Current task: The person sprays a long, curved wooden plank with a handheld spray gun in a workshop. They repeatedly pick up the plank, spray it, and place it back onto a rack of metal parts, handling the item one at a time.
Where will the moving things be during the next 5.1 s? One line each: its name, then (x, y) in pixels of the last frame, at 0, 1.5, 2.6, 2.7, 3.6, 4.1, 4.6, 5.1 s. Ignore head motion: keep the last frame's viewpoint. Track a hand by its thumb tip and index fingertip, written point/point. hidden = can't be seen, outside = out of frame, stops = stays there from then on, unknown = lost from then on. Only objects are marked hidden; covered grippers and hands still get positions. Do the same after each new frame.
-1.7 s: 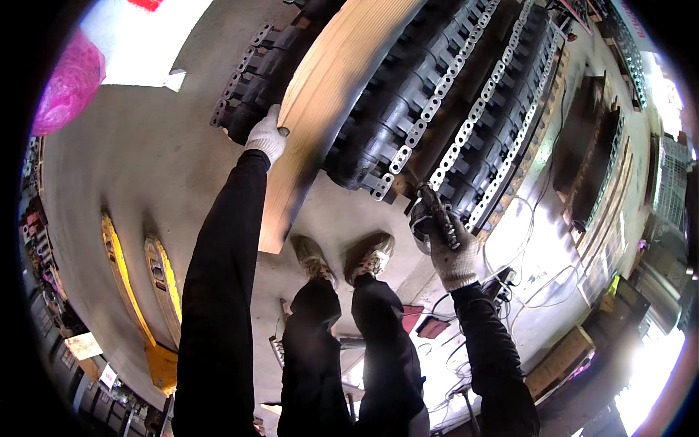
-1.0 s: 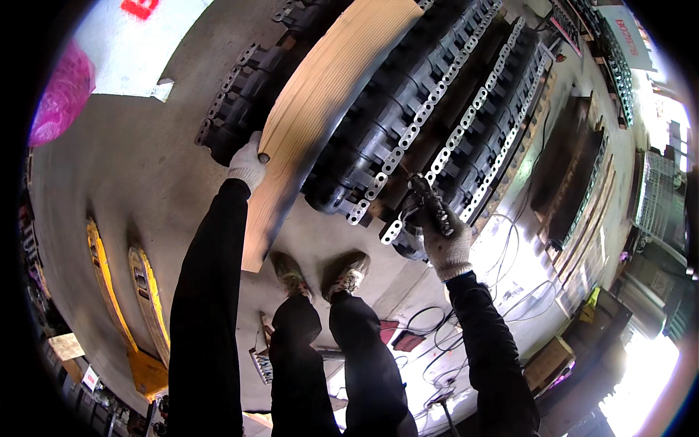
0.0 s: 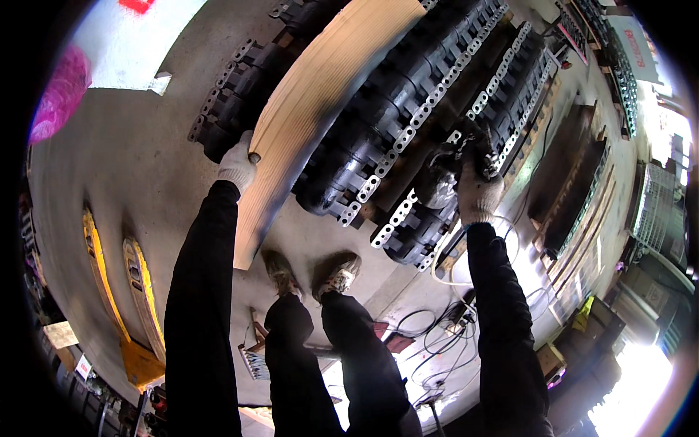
long corrugated cardboard strip: (297, 111) (305, 107) (311, 96) (313, 95) (317, 94) (202, 87) hidden (115, 426)
black spray gun with paint cup: (459, 162) (424, 165) (450, 133) (449, 137) (472, 170) (509, 368) (519, 401) (568, 371)
left hand: (253, 155)/(249, 134) (259, 154)/(258, 136) (252, 161)/(251, 143) (253, 161)/(253, 143) (254, 163)/(253, 145) (152, 209)/(143, 184) (65, 272)/(51, 258) outside/(183, 419)
right hand: (468, 154)/(470, 149) (424, 159)/(431, 152) (451, 119)/(456, 117) (449, 123)/(455, 121) (483, 170)/(481, 166) (519, 371)/(515, 365) (534, 407)/(527, 399) (580, 375)/(574, 365)

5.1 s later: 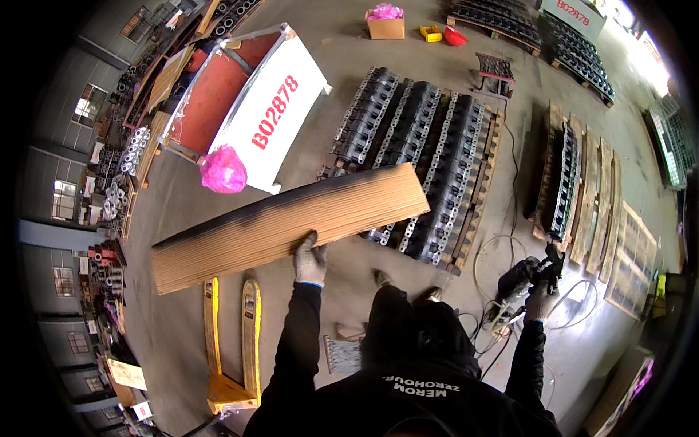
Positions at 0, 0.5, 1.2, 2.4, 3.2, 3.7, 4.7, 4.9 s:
long corrugated cardboard strip: (289, 222) (369, 193) (427, 196) (507, 201) (413, 142) (421, 106) (429, 158) (435, 156)
black spray gun with paint cup: (534, 275) (552, 225) (525, 167) (636, 150) (638, 211) (586, 147) (512, 154) (513, 154)
left hand: (313, 234)/(308, 228) (387, 203)/(392, 200) (473, 179)/(476, 179) (399, 298)/(395, 287) (380, 210)/(372, 204) (397, 178)/(395, 178) (415, 216)/(409, 215) (414, 216)/(410, 218)
right hand: (547, 273)/(542, 272) (566, 223)/(568, 223) (527, 149)/(530, 135) (636, 140)/(633, 133) (651, 200)/(644, 201) (590, 149)/(588, 140) (515, 144)/(514, 145) (515, 147)/(514, 148)

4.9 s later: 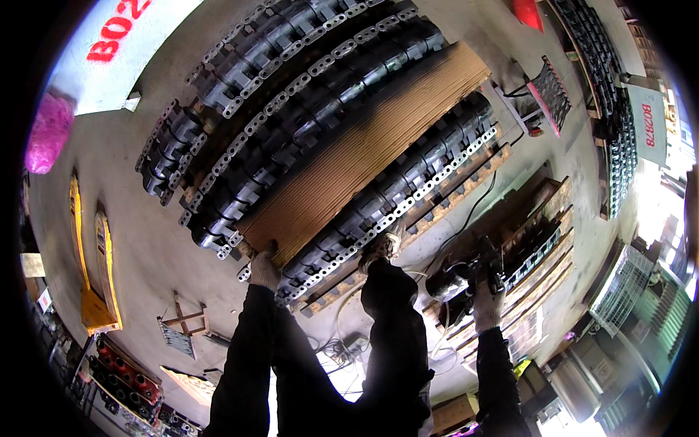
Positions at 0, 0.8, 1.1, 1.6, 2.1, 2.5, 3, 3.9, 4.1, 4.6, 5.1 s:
black spray gun with paint cup: (470, 273) (463, 267) (462, 264) (464, 257) (467, 242) (463, 240) (458, 240) (472, 136) (468, 128) (456, 129) (461, 128)
right hand: (482, 270)/(480, 262) (476, 260)/(473, 259) (475, 257)/(469, 260) (473, 253)/(469, 253) (473, 248)/(468, 254) (470, 246)/(464, 251) (468, 244)/(465, 245) (477, 127)/(478, 128) (464, 116)/(470, 114) (452, 118)/(462, 117) (465, 117)/(468, 114)

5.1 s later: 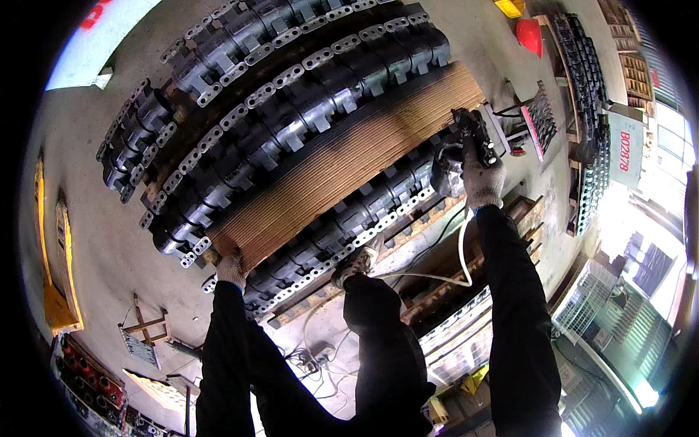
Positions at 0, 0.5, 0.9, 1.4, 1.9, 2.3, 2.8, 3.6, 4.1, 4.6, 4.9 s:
black spray gun with paint cup: (464, 151) (473, 141) (458, 151) (444, 165) (430, 183) (432, 185) (406, 197) (373, 219) (371, 218) (332, 251) (305, 270)
left hand: (233, 247)/(239, 246) (234, 247)/(238, 244) (238, 245)/(240, 242) (239, 247)/(236, 241) (239, 245)/(240, 240) (239, 246)/(238, 239) (243, 246)/(237, 238) (245, 240)/(240, 235) (248, 237)/(244, 231) (250, 226)/(251, 218) (246, 230)/(248, 220)
right hand: (471, 141)/(472, 137) (476, 129)/(478, 130) (464, 142)/(468, 137) (446, 162)/(450, 157) (434, 184)/(435, 178) (435, 184)/(437, 176) (410, 200)/(412, 191) (377, 223)/(375, 208) (373, 225)/(378, 212) (333, 253)/(339, 241) (306, 273)/(309, 259)

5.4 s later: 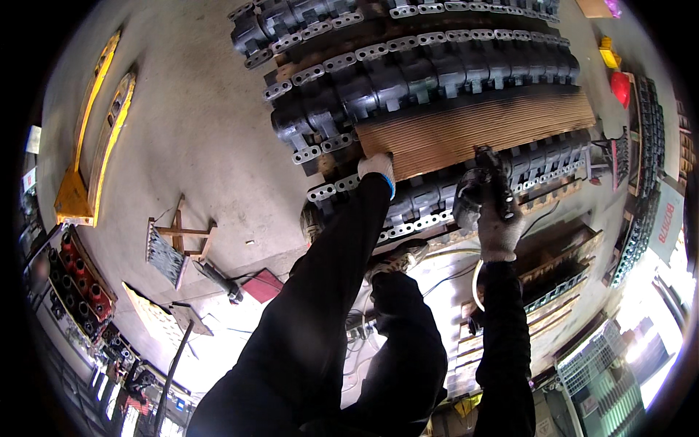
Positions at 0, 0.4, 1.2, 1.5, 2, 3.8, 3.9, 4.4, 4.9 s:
long corrugated cardboard strip: (483, 125) (487, 125) (477, 132) (433, 150) (417, 150) (401, 151) (395, 153) (395, 151) (403, 152)
black spray gun with paint cup: (484, 186) (459, 192) (482, 201) (471, 237) (420, 262) (375, 217) (356, 224) (383, 211) (388, 207)
left hand: (368, 151)/(377, 142) (375, 149)/(382, 142) (368, 165)/(375, 158) (321, 186)/(318, 181) (302, 191)/(299, 185) (298, 185)/(296, 180) stops
right hand: (488, 191)/(490, 180) (468, 195)/(469, 182) (486, 212)/(487, 204) (482, 245)/(488, 233) (426, 273)/(424, 271) (376, 226)/(379, 216) (358, 232)/(361, 220) (387, 217)/(393, 208) (387, 212)/(396, 209)

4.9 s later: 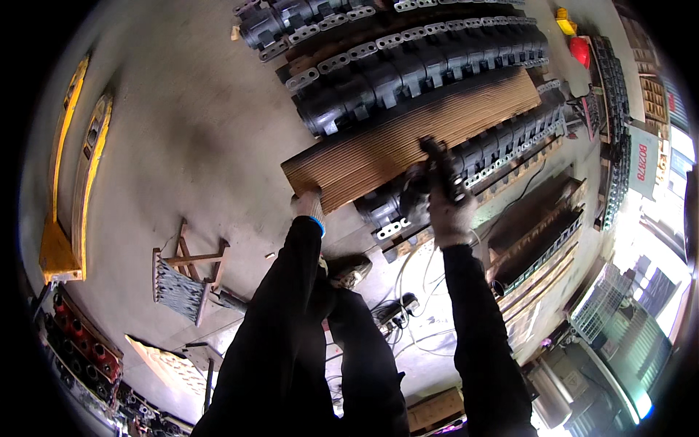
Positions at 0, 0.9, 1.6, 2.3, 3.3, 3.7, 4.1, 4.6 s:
long corrugated cardboard strip: (415, 133) (415, 132) (406, 139) (60, 104) hidden hidden hidden hidden
black spray gun with paint cup: (433, 178) (474, 162) (462, 268) (443, 407) (393, 397) (356, 374) (322, 366) (176, 355)
left hand: (315, 188)/(309, 184) (316, 187)/(317, 188) (295, 211)/(297, 199) (69, 339)/(70, 314) unknown
right hand: (435, 181)/(438, 179) (482, 159)/(482, 154) (460, 280)/(469, 267) (448, 406)/(447, 398) (373, 409)/(371, 404) (357, 381)/(350, 377) (317, 378)/(318, 368) (162, 351)/(169, 352)

